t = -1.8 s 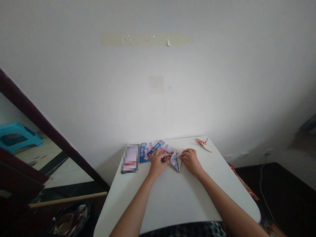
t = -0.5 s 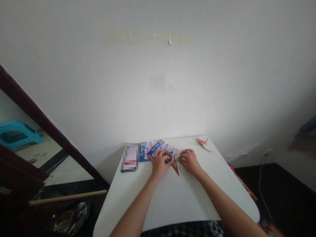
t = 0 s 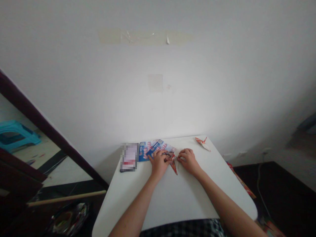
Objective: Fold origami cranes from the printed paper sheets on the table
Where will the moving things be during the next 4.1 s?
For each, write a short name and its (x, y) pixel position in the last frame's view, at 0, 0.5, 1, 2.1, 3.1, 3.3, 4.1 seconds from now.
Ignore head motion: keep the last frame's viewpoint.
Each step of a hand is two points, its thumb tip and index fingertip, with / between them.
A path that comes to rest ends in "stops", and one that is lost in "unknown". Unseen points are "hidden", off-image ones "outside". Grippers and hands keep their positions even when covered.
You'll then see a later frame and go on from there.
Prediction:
left hand: (171, 162)/(170, 162) (168, 160)/(169, 160) (170, 160)/(170, 160) (168, 161)/(169, 160) (170, 160)/(169, 160) (170, 161)/(170, 160) (172, 169)/(171, 158)

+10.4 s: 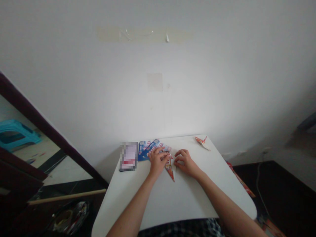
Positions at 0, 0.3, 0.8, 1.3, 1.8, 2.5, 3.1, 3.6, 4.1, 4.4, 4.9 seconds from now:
partly folded printed paper crane: (170, 169) (170, 169) (170, 169) (172, 165) (174, 162) (174, 162) (175, 162) (174, 162) (175, 159) stops
left hand: (168, 156)/(169, 155) (168, 155)/(169, 155) (168, 155)/(169, 155) (169, 159)/(169, 158) (170, 162)/(171, 162) (171, 164)/(170, 164) (171, 163)/(172, 162) (172, 165)/(171, 164) (173, 161)/(173, 159) (176, 165)/(172, 158) (177, 168)/(173, 158)
right hand: (175, 164)/(174, 165) (175, 164)/(174, 165) (175, 163)/(175, 164) (176, 161)/(175, 161) (178, 162)/(177, 163) (178, 163)/(177, 163) (177, 161)/(176, 160) (176, 165)/(175, 161) (178, 158)/(177, 156) stops

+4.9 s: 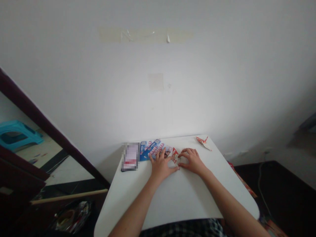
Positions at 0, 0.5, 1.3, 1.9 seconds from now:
left hand: (178, 168)/(174, 158) (175, 164)/(174, 158) (174, 161)/(173, 157) (174, 161)/(172, 156)
right hand: (179, 164)/(178, 157) (179, 169)/(179, 158) (179, 168)/(176, 162) (181, 171)/(178, 168)

